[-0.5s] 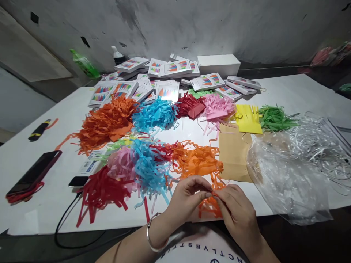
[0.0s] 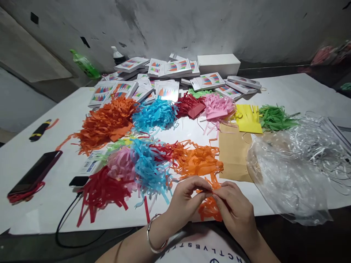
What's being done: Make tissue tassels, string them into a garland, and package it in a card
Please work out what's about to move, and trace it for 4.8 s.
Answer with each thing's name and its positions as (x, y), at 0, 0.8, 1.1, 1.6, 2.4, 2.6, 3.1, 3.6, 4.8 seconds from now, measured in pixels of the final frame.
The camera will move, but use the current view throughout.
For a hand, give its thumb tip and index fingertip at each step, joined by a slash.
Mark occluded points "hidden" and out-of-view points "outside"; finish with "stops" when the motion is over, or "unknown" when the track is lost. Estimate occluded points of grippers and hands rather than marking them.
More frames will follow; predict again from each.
orange tissue tassel: (210, 204) (208, 204) (208, 204) (210, 202) (208, 209) (208, 209) (204, 210) (196, 207) (142, 157)
left hand: (209, 193)/(211, 191) (211, 189)/(207, 184) (212, 189)/(207, 185) (210, 193)/(208, 189) (206, 192)/(209, 188) (206, 192)/(209, 196) (201, 194)/(204, 198) (196, 191)/(199, 196) (196, 177)/(199, 177)
right hand: (219, 196)/(211, 197) (217, 197)/(214, 191) (220, 199)/(211, 196) (216, 194)/(213, 195) (213, 195)/(210, 195) (213, 195)/(209, 195) (209, 196)/(205, 193) (204, 195)/(200, 198) (226, 164)/(229, 153)

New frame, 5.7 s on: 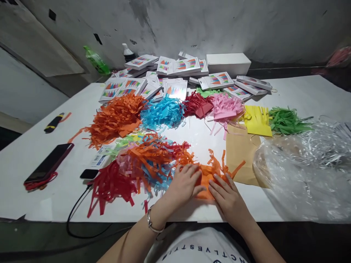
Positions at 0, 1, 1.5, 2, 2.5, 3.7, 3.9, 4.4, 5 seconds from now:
left hand: (204, 185)/(203, 173) (204, 194)/(206, 188) (195, 193)/(202, 192) (195, 174)/(193, 178) (198, 183)/(201, 178) (198, 185)/(199, 187) (198, 184)/(198, 186) stops
right hand: (215, 195)/(206, 188) (229, 187)/(227, 176) (218, 194)/(213, 192) (216, 175)/(216, 177) (212, 186)/(207, 186) (203, 185)/(204, 185) (203, 184)/(201, 188) (250, 174)/(253, 167) (217, 187)/(216, 190)

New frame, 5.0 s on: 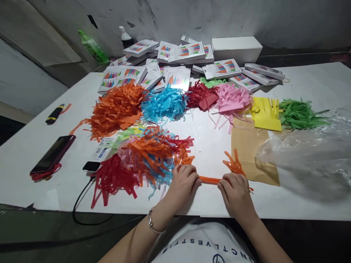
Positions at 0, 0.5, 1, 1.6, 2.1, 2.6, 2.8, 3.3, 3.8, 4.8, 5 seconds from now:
orange fringed tissue tassel: (209, 180) (206, 179) (204, 179) (211, 181) (210, 180) (219, 196) (230, 199) (238, 199) (236, 203) (252, 194) (276, 179)
left hand: (199, 179)/(199, 181) (199, 176)/(199, 178) (203, 179)/(202, 181) (201, 177)/(201, 180) (206, 179)/(207, 183) (231, 192)/(225, 189) (244, 186)/(236, 187) (253, 185)/(244, 185) (254, 194)/(246, 190) (252, 162)/(251, 166) (269, 151)/(272, 154)
right hand: (221, 183)/(219, 186) (217, 181)/(213, 182) (209, 181)/(207, 185) (223, 180)/(221, 184) (216, 182)/(215, 186) (234, 188)/(230, 187) (240, 188)/(238, 182) (256, 185)/(250, 181) (253, 187)/(249, 184) (263, 178)/(254, 180) (287, 151)/(277, 152)

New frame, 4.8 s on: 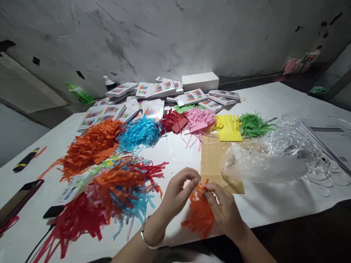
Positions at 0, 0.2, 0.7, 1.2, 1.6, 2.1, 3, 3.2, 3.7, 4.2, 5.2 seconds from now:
orange fringed tissue tassel: (200, 208) (224, 189) (248, 213) (247, 213) (246, 214) (247, 214) (186, 212) (176, 220) (238, 205) (241, 214) (240, 206)
left hand: (199, 177)/(201, 181) (222, 163)/(226, 166) (232, 162)/(234, 165) (236, 162)/(237, 164) (241, 166)/(241, 169) (240, 162)/(243, 164) (180, 198)/(180, 194) (168, 204)/(171, 202) (229, 173)/(232, 178) (315, 210)/(322, 207) (249, 181)/(243, 178)
right hand: (209, 191)/(203, 194) (229, 162)/(224, 163) (255, 189)/(252, 193) (255, 188)/(251, 190) (254, 188)/(251, 191) (254, 188)/(251, 191) (187, 202)/(185, 208) (176, 208)/(174, 216) (256, 189)/(254, 193) (249, 197)/(244, 195) (256, 202)/(250, 196)

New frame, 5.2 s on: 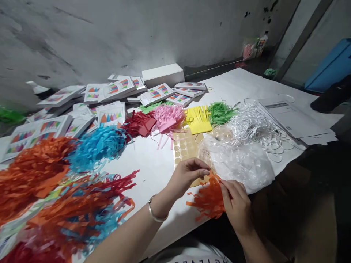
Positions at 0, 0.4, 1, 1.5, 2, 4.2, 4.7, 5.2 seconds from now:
orange fringed tissue tassel: (210, 196) (158, 216) (136, 230) (140, 229) outside (48, 226) stops
thin white ribbon: hidden hidden hidden hidden hidden hidden (171, 179) (141, 166)
left hand: (211, 172)/(207, 170) (173, 204)/(168, 197) (156, 212)/(154, 210) (156, 207)/(157, 215) (126, 223)/(129, 227) (154, 172)/(172, 180) (140, 146)/(137, 148) (143, 138)/(140, 149)
right hand: (224, 187)/(218, 184) (179, 203)/(172, 209) (163, 209)/(159, 215) (164, 210)/(160, 215) (147, 229)/(144, 226) (178, 160)/(178, 163) (188, 159)/(185, 153) (200, 142)/(200, 149)

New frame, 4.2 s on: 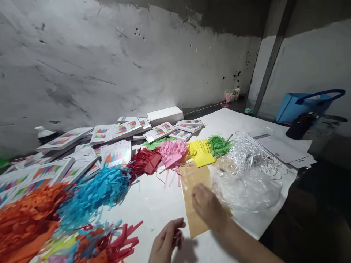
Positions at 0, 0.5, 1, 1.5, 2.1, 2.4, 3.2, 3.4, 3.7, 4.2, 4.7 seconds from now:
thin white ribbon: hidden (197, 216) (169, 205) (159, 200) (190, 189) (163, 211) (153, 213) (152, 209) (170, 210) (148, 208) (158, 206)
green fringed tissue bunch: (219, 145) (219, 145) (219, 145) (219, 145) (219, 145) (219, 145) (219, 145) (219, 145) (211, 160) (216, 157) (212, 158)
left hand: (175, 212)/(190, 220) (172, 184)/(169, 186) (172, 177)/(167, 188) (166, 183)/(163, 186) (179, 187)/(179, 186) (154, 179)/(156, 179) (154, 187)/(156, 194) (181, 199)/(179, 196) (167, 187)/(169, 195) (113, 181)/(117, 187) (189, 177)/(187, 183)
right hand: (192, 197)/(193, 200) (205, 193)/(201, 188) (215, 175)/(214, 182) (216, 173)/(217, 180) (204, 182)/(203, 187) (212, 174)/(211, 178) (206, 179)/(207, 183) (193, 193)/(193, 198) (201, 179)/(203, 183) (218, 158)/(215, 161) (201, 174)/(199, 177)

